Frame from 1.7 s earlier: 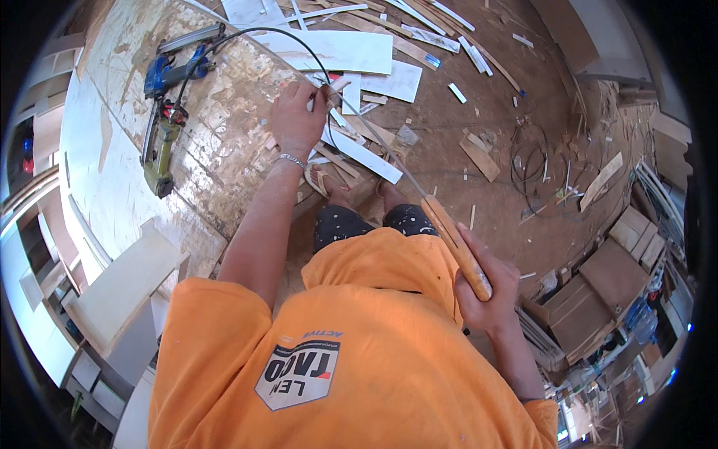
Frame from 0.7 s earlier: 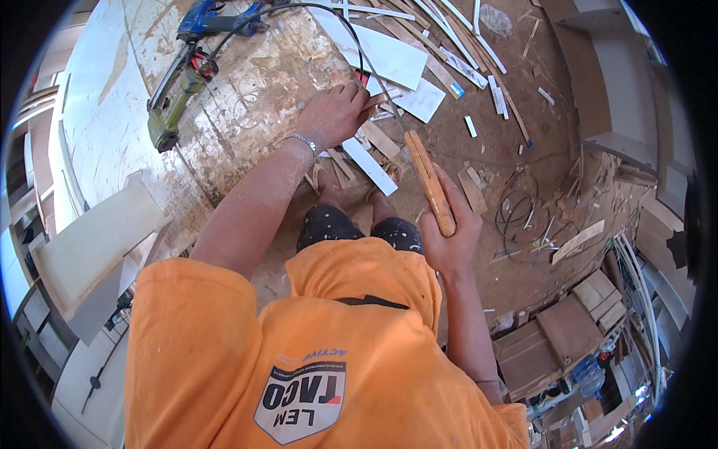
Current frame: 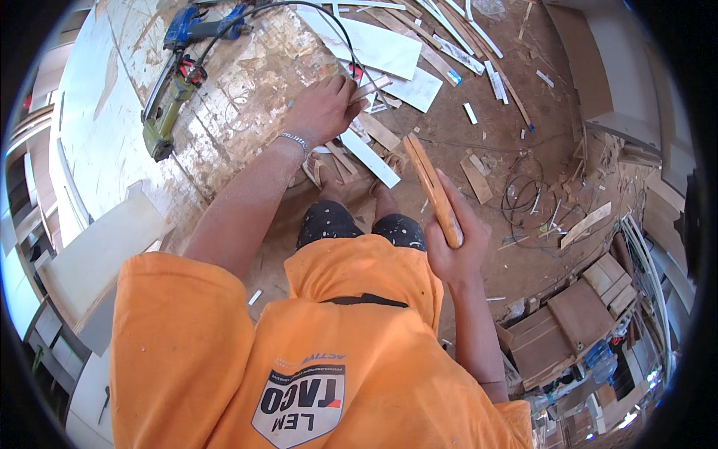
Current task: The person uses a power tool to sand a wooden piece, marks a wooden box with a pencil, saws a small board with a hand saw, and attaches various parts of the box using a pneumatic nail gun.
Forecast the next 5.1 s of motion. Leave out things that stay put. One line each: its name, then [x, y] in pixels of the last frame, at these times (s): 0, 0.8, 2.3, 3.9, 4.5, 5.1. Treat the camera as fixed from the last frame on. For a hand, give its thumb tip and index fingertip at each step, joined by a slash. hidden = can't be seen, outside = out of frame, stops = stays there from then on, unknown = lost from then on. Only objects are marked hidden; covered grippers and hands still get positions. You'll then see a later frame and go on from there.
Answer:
hand saw with wooden handle: [402, 130] [424, 183] [389, 105] [405, 136] [424, 190] [458, 172]
right hand: [440, 221]/[441, 174] [454, 264]/[459, 218] [425, 191]/[429, 142] [439, 225]/[446, 176] [455, 281]/[464, 229] [477, 274]/[491, 227]

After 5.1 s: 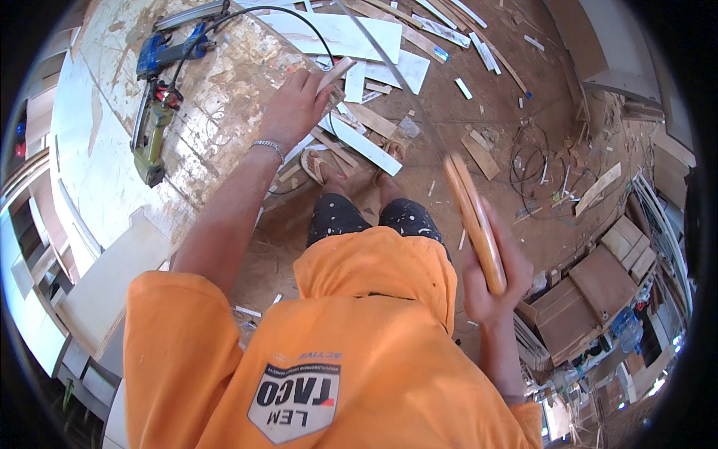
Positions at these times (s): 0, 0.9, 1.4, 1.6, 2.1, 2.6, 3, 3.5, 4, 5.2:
hand saw with wooden handle: [441, 149] [372, 126] [394, 156] [372, 129] [387, 153] [370, 128] [420, 188] [411, 162] [412, 157] [363, 111]
short wooden strip with white laminate face: [323, 82] [305, 103] [302, 102] [305, 101] [306, 101] [314, 93] [318, 98] [324, 102] stops
left hand: [326, 90]/[320, 78] [323, 76]/[316, 80] [324, 75]/[318, 80] [326, 74]/[320, 79] [324, 75]/[318, 81] [307, 69]/[299, 76] [312, 70]/[307, 75] [317, 77]/[312, 82] stops
right hand: [477, 258]/[485, 205] [413, 203]/[411, 154] [429, 234]/[427, 187] [417, 212]/[414, 164] [424, 232]/[423, 184] [409, 213]/[411, 160] [454, 286]/[457, 222] [455, 266]/[453, 188] [451, 264]/[453, 182] [415, 221]/[418, 154]

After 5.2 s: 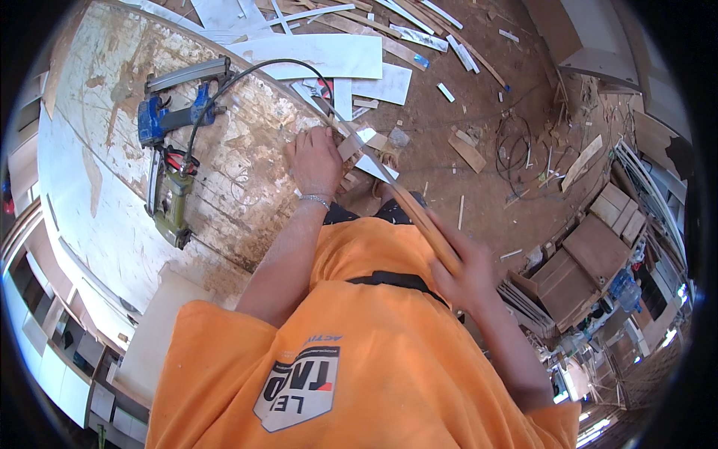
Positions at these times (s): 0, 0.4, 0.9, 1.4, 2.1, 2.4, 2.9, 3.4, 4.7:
hand saw with wooden handle: [390, 181] [442, 240] [418, 214] [390, 190] [434, 225] [392, 162] [380, 141] [379, 139] [453, 218]
right hand: [440, 266]/[439, 217] [466, 311]/[472, 263] [448, 288]/[449, 238] [429, 268]/[435, 220] [450, 294]/[453, 246] [403, 230]/[408, 185] [407, 217]/[402, 172] [399, 207]/[398, 163] [451, 283]/[455, 236]

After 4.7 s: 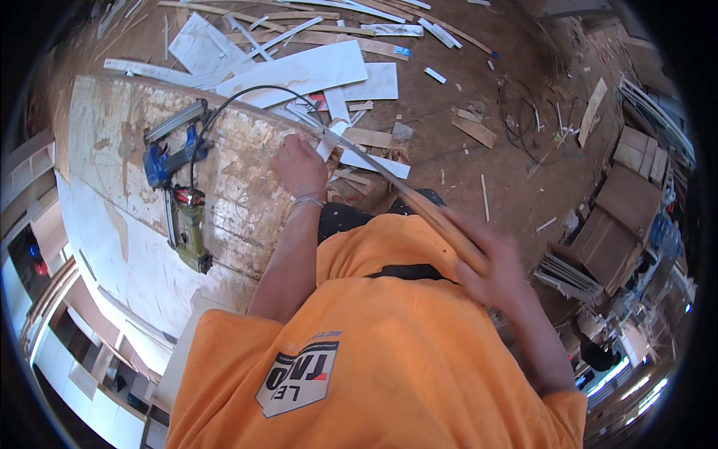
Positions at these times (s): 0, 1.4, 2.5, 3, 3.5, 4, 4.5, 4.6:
hand saw with wooden handle: [393, 181] [361, 150] [431, 162] [267, 279] [222, 293] stops
short wooden strip with white laminate face: [323, 150] [320, 152] [339, 201] [310, 324] [320, 372] [334, 376] [332, 391] [331, 398]
left hand: [304, 137]/[302, 141] [301, 140]/[298, 143] [324, 168]/[331, 173] [294, 317]/[294, 303] [309, 374]/[296, 362] [314, 379]/[309, 366] [318, 400]/[310, 387] [322, 408]/[312, 397]
right hand: [448, 259]/[441, 208] [415, 216]/[400, 175] [463, 193]/[454, 161] [335, 271]/[305, 274] [304, 364]/[282, 360] [313, 375]/[309, 371] [318, 394]/[320, 391] [321, 400]/[323, 398]

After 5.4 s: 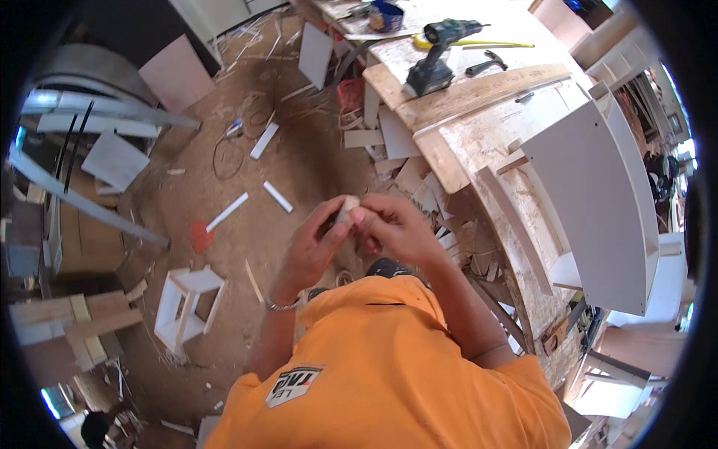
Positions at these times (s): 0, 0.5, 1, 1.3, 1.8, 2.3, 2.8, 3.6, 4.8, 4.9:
short wooden strip with white laminate face: [339, 221] [399, 114] [520, 102] [575, 102] [591, 107] [592, 110] [595, 105] [597, 103] [604, 121] [603, 119]
left hand: [343, 223]/[346, 202] [388, 76]/[412, 84] [542, 92]/[538, 102] [581, 95]/[571, 110] [596, 99]/[588, 113] [599, 98]/[592, 117] [601, 105]/[589, 117] [602, 97]/[591, 113] [609, 110]/[594, 121] [609, 112]/[596, 123]
right hand: [354, 210]/[353, 229] [436, 119]/[424, 123] [493, 121]/[487, 128] [546, 109]/[529, 120] [596, 130]/[606, 134] [574, 122]/[601, 116] [574, 123]/[600, 117] [596, 123]/[602, 125] [637, 97]/[633, 99] [624, 98]/[620, 98]

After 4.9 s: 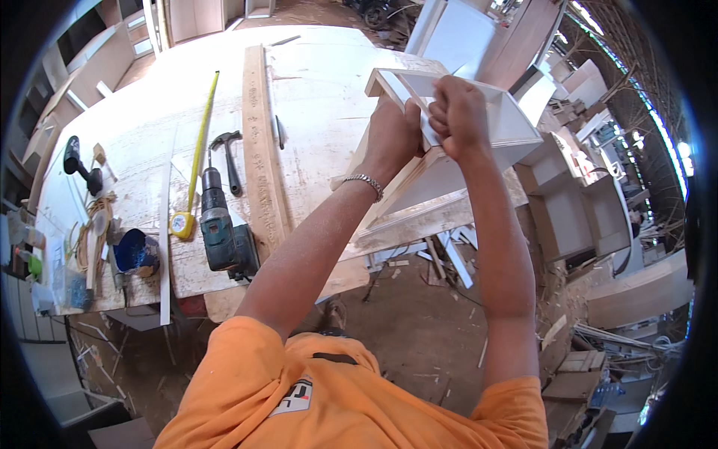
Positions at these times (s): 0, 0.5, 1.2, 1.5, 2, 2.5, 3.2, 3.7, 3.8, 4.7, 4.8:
short wooden strip with white laminate face: [412, 107] [411, 109] [390, 122] [401, 118] [473, 204] [471, 201] [468, 201] [463, 205] [452, 201] [452, 214] [469, 214]
open plywood box with white panels: [452, 140] [450, 142] [455, 133] [457, 135] [443, 155] [444, 155] [443, 155] [466, 160] [466, 157] stops
left hand: [418, 99]/[404, 114] [397, 102]/[394, 118] [373, 73]/[378, 72] [380, 73]/[385, 74] [420, 197]/[418, 138] [449, 214]/[451, 162] [445, 213]/[449, 158] [434, 213]/[452, 160] [429, 210]/[447, 151] [430, 233]/[451, 153] [425, 234]/[451, 161]
right hand: [436, 81]/[434, 89] [422, 139]/[437, 126] [404, 147]/[418, 122] [412, 151]/[424, 123] [501, 217]/[502, 190] [459, 125]/[488, 144] [471, 110]/[502, 129] [444, 229]/[481, 192] [432, 219]/[471, 187] [447, 218]/[467, 185] [466, 216]/[481, 194]

